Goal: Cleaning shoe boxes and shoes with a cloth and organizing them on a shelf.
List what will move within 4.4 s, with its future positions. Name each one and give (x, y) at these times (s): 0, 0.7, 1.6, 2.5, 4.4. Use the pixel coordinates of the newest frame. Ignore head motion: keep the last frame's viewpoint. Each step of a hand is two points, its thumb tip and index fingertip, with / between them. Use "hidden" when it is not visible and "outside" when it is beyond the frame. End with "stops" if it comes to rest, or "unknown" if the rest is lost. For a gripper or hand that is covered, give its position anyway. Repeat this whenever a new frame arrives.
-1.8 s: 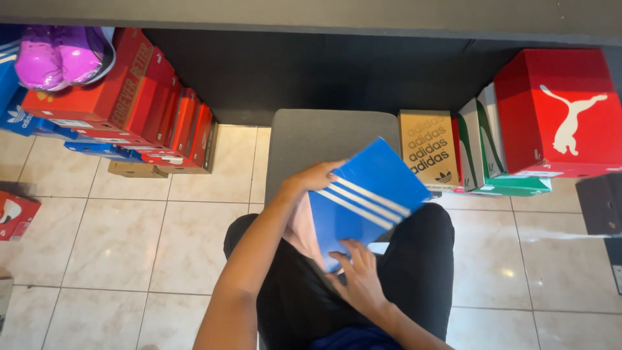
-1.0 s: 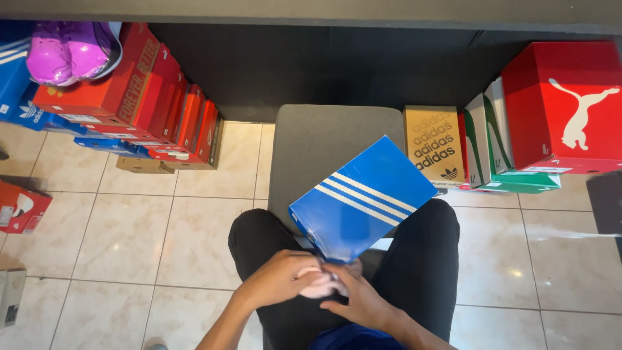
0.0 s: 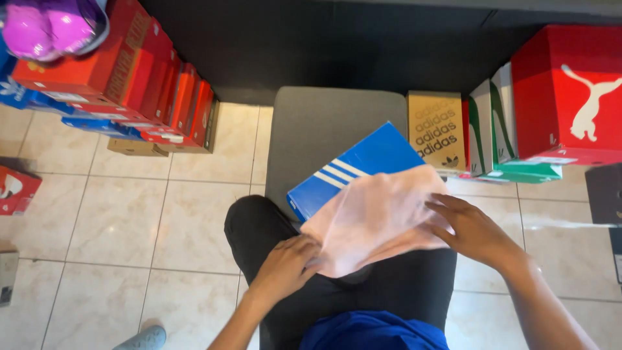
blue Adidas shoe box with white stripes: (362, 180) (360, 184) (357, 172) (348, 162) (348, 161)
pink cloth: (374, 219) (356, 216) (362, 193) (357, 167) (350, 166)
left hand: (324, 265)/(322, 252) (305, 237)/(310, 210) (338, 223)/(333, 185) (319, 165)/(307, 140) (337, 166)/(331, 137)
right hand: (428, 227)/(422, 205) (382, 219)/(371, 196) (377, 181)/(383, 156) (320, 180)/(309, 149) (619, 118)/(549, 88)

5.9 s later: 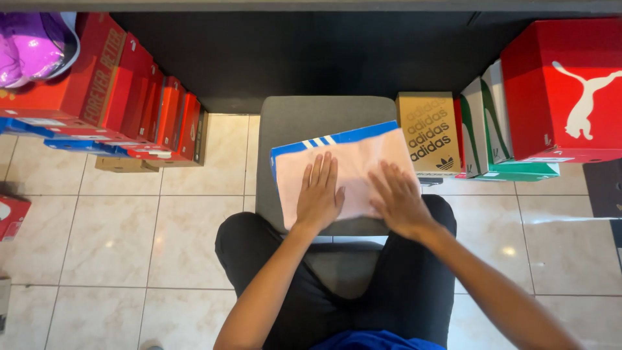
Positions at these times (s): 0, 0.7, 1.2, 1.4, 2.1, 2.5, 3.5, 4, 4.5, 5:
blue Adidas shoe box with white stripes: (342, 169) (340, 196) (340, 206) (345, 218) (335, 214) (337, 213) (339, 209) (347, 233) (348, 227) (343, 224)
pink cloth: (346, 181) (336, 169) (324, 188) (330, 213) (367, 181) (379, 177) (331, 156) (351, 191) (358, 173) (350, 176)
left hand: (343, 191)/(335, 161) (326, 147)/(311, 159) (262, 169)/(272, 163) (261, 202)/(265, 193) (356, 186)/(346, 158) (376, 166)/(365, 162) (294, 163)/(290, 153) (309, 207)/(310, 191) (306, 155)/(306, 135) (309, 152)/(318, 148)
right hand: (370, 200)/(367, 173) (335, 135)/(355, 146) (276, 192)/(275, 170) (287, 229)/(280, 202) (372, 177)/(380, 155) (395, 190)/(389, 169) (344, 137)/(365, 132) (390, 179)/(404, 171) (433, 181)/(423, 181) (381, 163)/(398, 155)

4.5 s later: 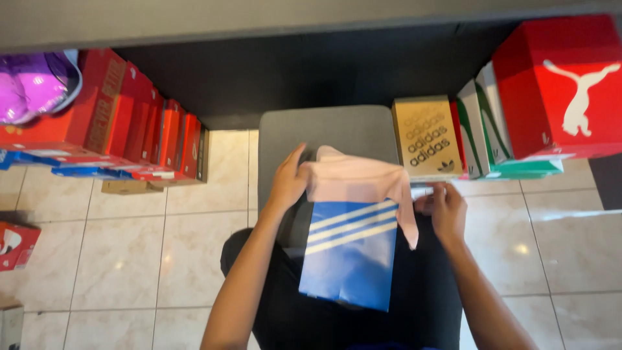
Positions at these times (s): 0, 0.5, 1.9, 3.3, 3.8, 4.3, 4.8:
blue Adidas shoe box with white stripes: (352, 235) (346, 233) (349, 234) (334, 222) (345, 214) (345, 236) (375, 182)
pink cloth: (358, 181) (350, 184) (355, 204) (337, 239) (347, 271) (326, 230) (364, 184)
left hand: (305, 166)/(304, 146) (308, 163)/(317, 158) (305, 168)/(305, 158) (301, 215)/(290, 203) (312, 250)/(295, 231) (319, 303)/(294, 289) (311, 180)/(296, 161)
right hand: (434, 185)/(424, 185) (380, 170)/(397, 160) (392, 175)/(396, 168) (355, 203)/(367, 194) (350, 278)/(354, 247) (304, 217)/(291, 192) (358, 191)/(360, 163)

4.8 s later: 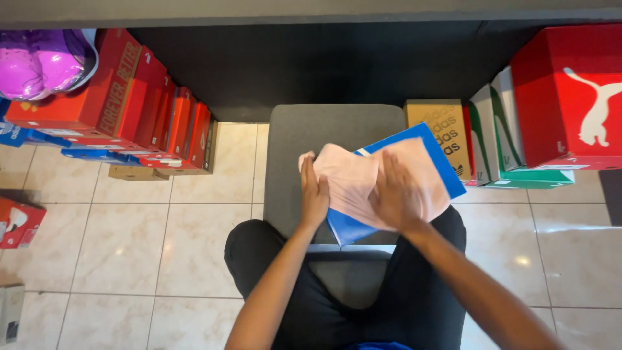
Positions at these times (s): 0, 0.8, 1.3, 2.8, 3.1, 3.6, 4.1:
blue Adidas shoe box with white stripes: (389, 183) (391, 181) (393, 179) (333, 177) (314, 185) (314, 183) (284, 179)
pink cloth: (377, 185) (371, 185) (373, 189) (340, 184) (327, 188) (326, 189) (286, 185)
left hand: (324, 178)/(309, 157) (319, 176)/(314, 172) (340, 204)/(325, 199) (352, 173)/(332, 148) (334, 184)/(314, 157) (334, 184)/(316, 157) (268, 172)/(242, 156)
right hand: (370, 191)/(374, 163) (359, 175)/(362, 148) (358, 176)/(362, 148) (380, 199)/(399, 184) (363, 172)/(380, 151) (364, 209)/(370, 186) (316, 195)/(322, 168)

